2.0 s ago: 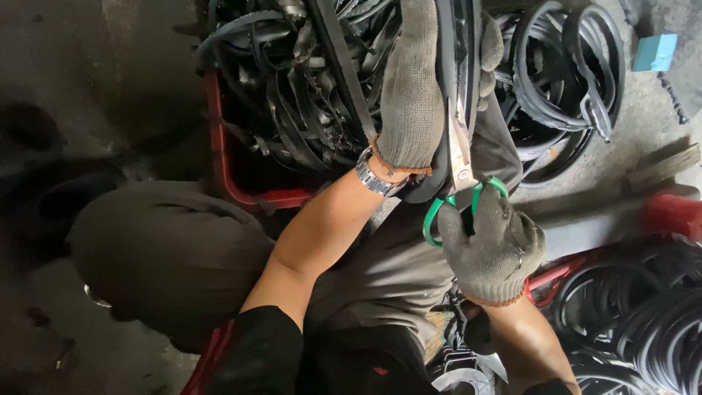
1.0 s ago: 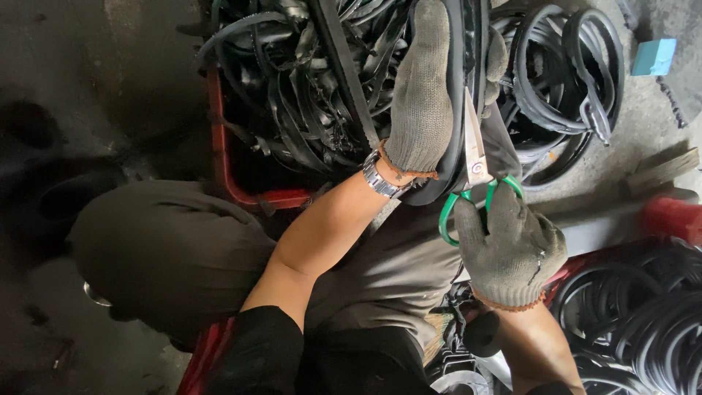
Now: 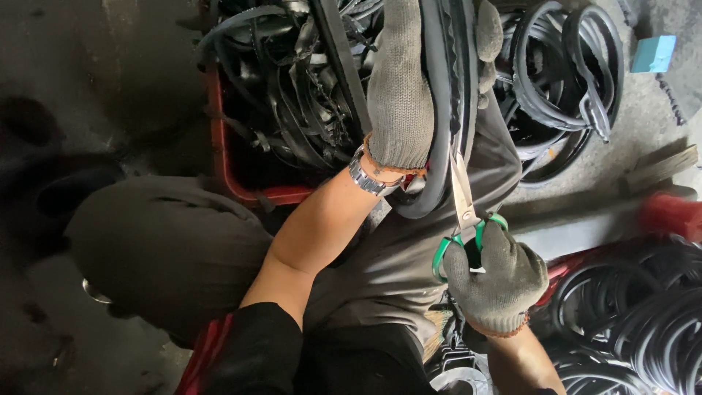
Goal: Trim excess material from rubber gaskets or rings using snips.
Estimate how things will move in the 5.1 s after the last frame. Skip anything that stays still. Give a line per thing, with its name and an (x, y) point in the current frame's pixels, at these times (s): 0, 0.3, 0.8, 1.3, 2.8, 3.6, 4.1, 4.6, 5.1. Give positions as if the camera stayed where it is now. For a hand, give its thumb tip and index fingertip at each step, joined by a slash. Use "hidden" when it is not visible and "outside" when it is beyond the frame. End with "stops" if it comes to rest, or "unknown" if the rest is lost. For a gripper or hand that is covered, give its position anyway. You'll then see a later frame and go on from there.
green-handled scissors: (465, 214) (467, 214) (469, 213) (466, 205) (467, 191) (470, 195) (468, 193) (466, 182) (473, 182)
black rubber gasket: (448, 82) (450, 83) (458, 84) (461, 87) (456, 91) (451, 95) (454, 96) (452, 93) (458, 91)
left hand: (400, 15)/(468, 27) (423, 49)/(447, 43) (441, 77)/(445, 69) (442, 66)/(445, 51) (441, 63)/(443, 30) (421, 59)/(450, 51) (424, 82)/(430, 47) (435, 85)/(439, 65) (420, 60)/(465, 67)
right hand: (452, 241)/(481, 226) (456, 245)/(463, 238) (449, 239)/(490, 216) (443, 228)/(483, 216) (446, 217)/(486, 207) (452, 217)/(486, 221) (443, 218)/(493, 203) (442, 209)/(491, 196) (448, 209)/(492, 212)

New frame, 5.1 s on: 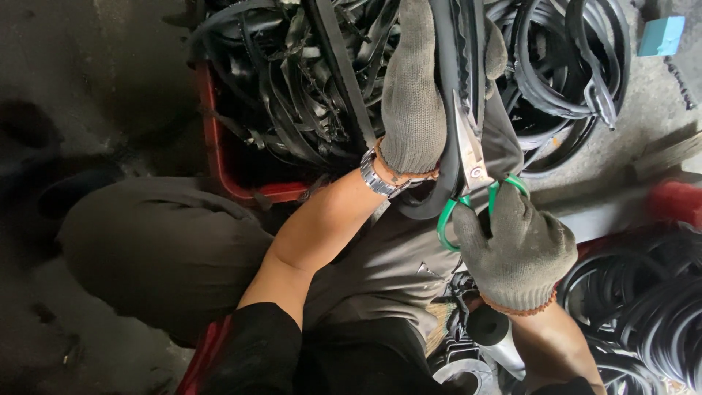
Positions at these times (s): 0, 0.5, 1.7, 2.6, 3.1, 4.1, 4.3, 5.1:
green-handled scissors: (476, 173) (480, 173) (440, 189) (429, 187) (433, 185) (441, 180) stops
black rubber gasket: (460, 79) (460, 76) (462, 66) (440, 76) (445, 77) (449, 76) stops
left hand: (419, 47)/(466, 53) (418, 24)/(473, 54) (432, 43)/outside (413, 58)/(413, 24) (423, 68)/(421, 44) (425, 69)/(430, 58) (423, 72)/(428, 61) (429, 87)/(426, 78)
right hand: (451, 202)/(497, 204) (456, 201)/(498, 210) (418, 212)/(452, 195) (411, 210)/(434, 212) (417, 206)/(448, 186) (423, 202)/(459, 185) (429, 202)/(454, 197) (421, 201)/(462, 177)

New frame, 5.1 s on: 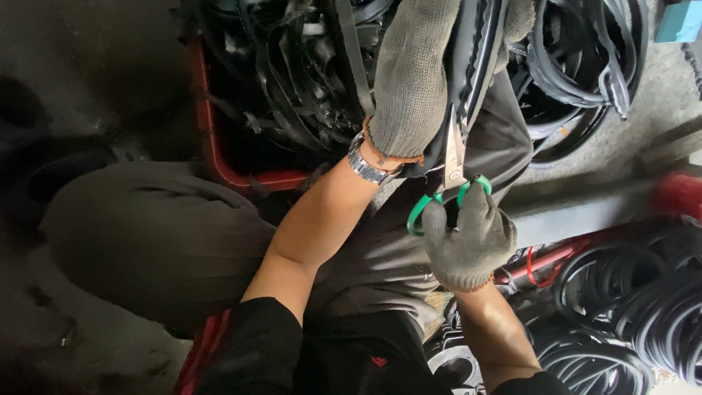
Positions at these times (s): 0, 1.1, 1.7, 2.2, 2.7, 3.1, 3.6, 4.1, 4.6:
green-handled scissors: (454, 176) (463, 164) (472, 175) (464, 186) (463, 172) (467, 170) (474, 166) (480, 163) (483, 156)
left hand: (441, 76)/(438, 67) (460, 74)/(465, 49) (447, 71)/(446, 62) (457, 27)/(465, 5) (444, 72)/(445, 55) (454, 56)/(443, 15) (457, 80)/(453, 68) (467, 88)/(464, 72) (473, 86)/(474, 70)
right hand: (428, 200)/(474, 177) (442, 189)/(483, 173) (448, 199)/(479, 197) (437, 205)/(475, 209) (438, 196)/(485, 178) (444, 194)/(492, 176) (447, 194)/(489, 180) (454, 188)/(495, 183) (458, 186)/(493, 180)

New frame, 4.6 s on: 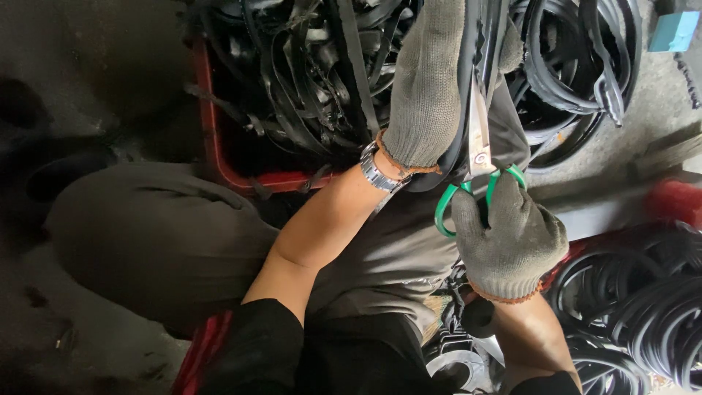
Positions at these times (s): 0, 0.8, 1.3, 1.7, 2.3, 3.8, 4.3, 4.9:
green-handled scissors: (480, 159) (489, 149) (494, 140) (498, 135) (526, 176) (486, 190) (491, 195) (491, 179)
left hand: (469, 91)/(470, 76) (472, 84)/(475, 67) (477, 80)/(484, 68) (481, 90)/(483, 69) (473, 68)/(468, 40) (421, 61)/(450, 56) (429, 69)/(454, 66) (420, 23)/(486, 31)
right hand: (456, 189)/(490, 183) (460, 180)/(503, 177) (470, 186)/(480, 174) (471, 172)/(508, 164) (509, 197)/(517, 170) (456, 221)/(511, 215) (469, 219)/(517, 208) (465, 210)/(520, 195)

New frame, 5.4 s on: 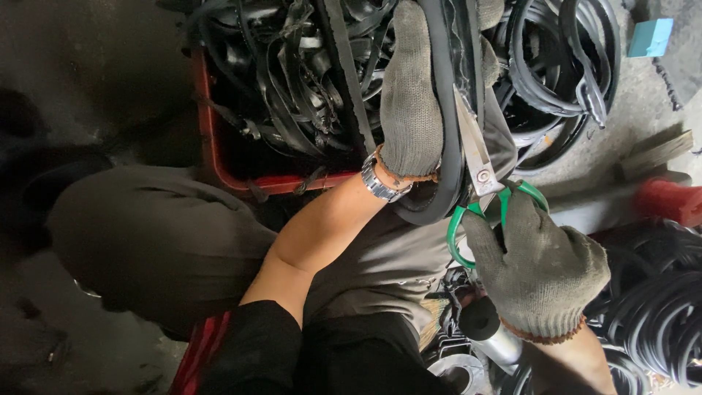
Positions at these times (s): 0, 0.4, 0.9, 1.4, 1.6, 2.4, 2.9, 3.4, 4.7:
green-handled scissors: (484, 177) (483, 182) (508, 205) (431, 185) (429, 183) (434, 176) (434, 185) (436, 176) (441, 165)
black rubber gasket: (456, 79) (451, 78) (575, 44) (460, 61) (449, 64) (448, 71) stops
left hand: (412, 35)/(464, 34) (434, 30)/(438, 4) outside (426, 12)/(485, 63) (419, 27)/(467, 51) (422, 95)/(428, 87) (423, 100)/(429, 91) (423, 102)/(427, 90) (424, 92)/(439, 79)
right hand: (461, 215)/(507, 200) (468, 214)/(505, 215) (479, 226)/(514, 228) (413, 209)/(438, 205) (411, 207)/(436, 197) (413, 197)/(441, 193) (411, 209)/(440, 211) (415, 200)/(446, 189) (419, 192)/(450, 177)

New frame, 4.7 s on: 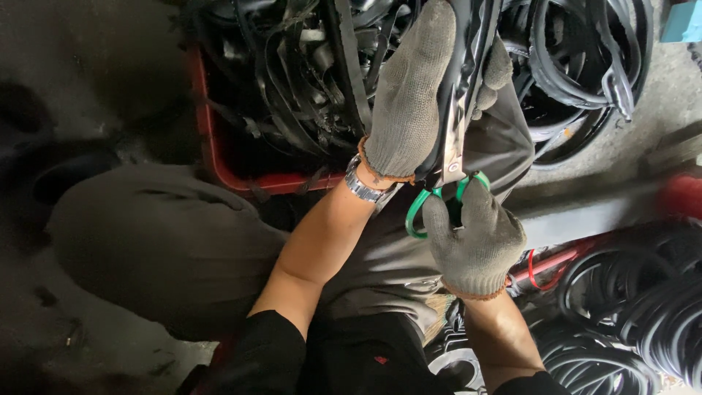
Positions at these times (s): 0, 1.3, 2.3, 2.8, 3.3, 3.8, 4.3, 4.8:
green-handled scissors: (453, 168) (443, 182) (448, 173) (458, 189) (455, 191) (457, 183) (460, 180) (464, 172)
left hand: (437, 88)/(454, 74) (435, 98)/(434, 87) (433, 87)/(432, 78) (427, 83)/(428, 74) (439, 87)/(441, 85) (454, 98)/(450, 80) (455, 98)/(455, 86) (456, 102)/(454, 88)
right hand: (429, 196)/(462, 181) (415, 205)/(453, 199) (426, 200)/(460, 186) (436, 211)/(466, 206) (427, 214)/(471, 198) (432, 210)/(476, 190) (438, 207)/(478, 187) (439, 203)/(483, 181)

